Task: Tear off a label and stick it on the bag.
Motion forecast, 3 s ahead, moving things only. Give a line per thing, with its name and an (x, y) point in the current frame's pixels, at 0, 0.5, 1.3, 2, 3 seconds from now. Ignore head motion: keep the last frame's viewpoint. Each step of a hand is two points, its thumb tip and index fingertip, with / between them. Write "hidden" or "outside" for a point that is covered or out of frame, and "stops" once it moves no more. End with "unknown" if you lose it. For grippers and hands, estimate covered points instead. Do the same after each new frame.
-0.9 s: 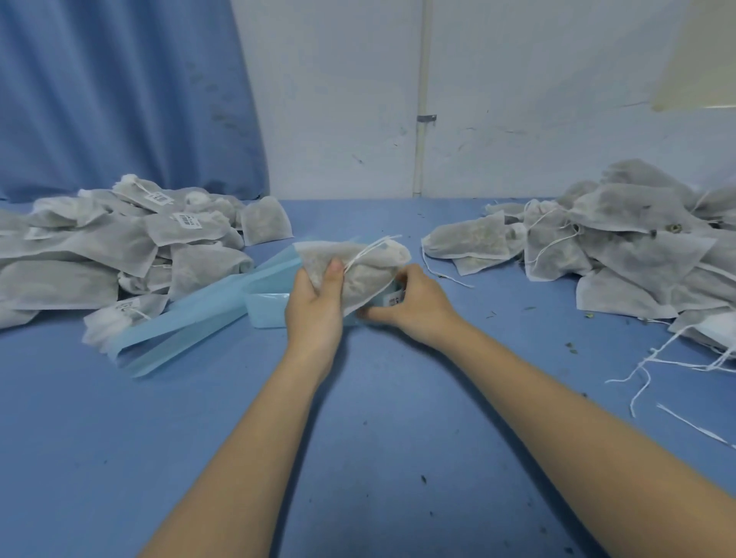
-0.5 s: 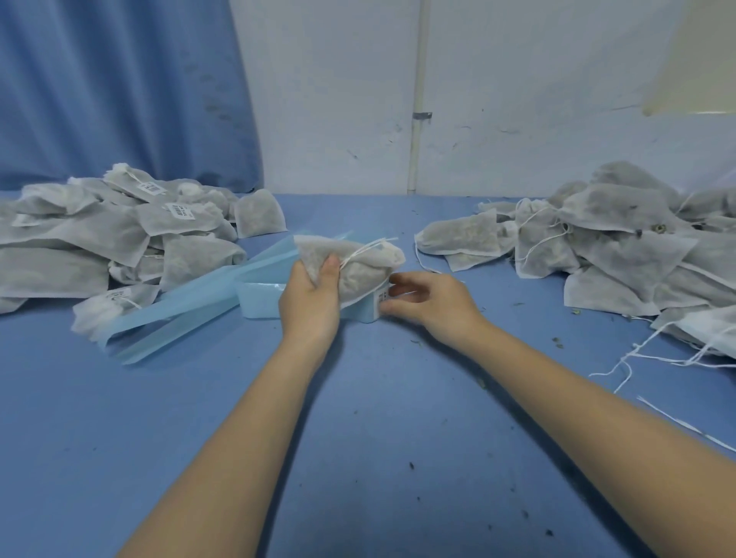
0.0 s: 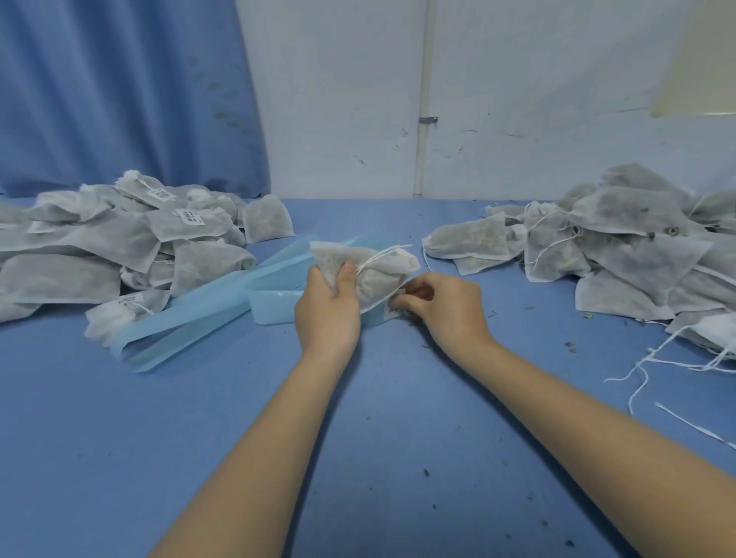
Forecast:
filled white non-woven drawstring bag: (365, 273) (367, 271) (447, 308) (465, 310) (418, 286)
small white barcode label: hidden hidden (466, 318) (471, 317) (417, 285)
left hand: (342, 258)/(336, 276) (343, 258)/(338, 280) (444, 287)/(430, 313) (473, 338)/(464, 310) (398, 263)/(414, 278)
right hand: (391, 301)/(398, 297) (368, 328)/(385, 326) (457, 318)/(475, 308) (463, 285)/(477, 275) (440, 300)/(464, 285)

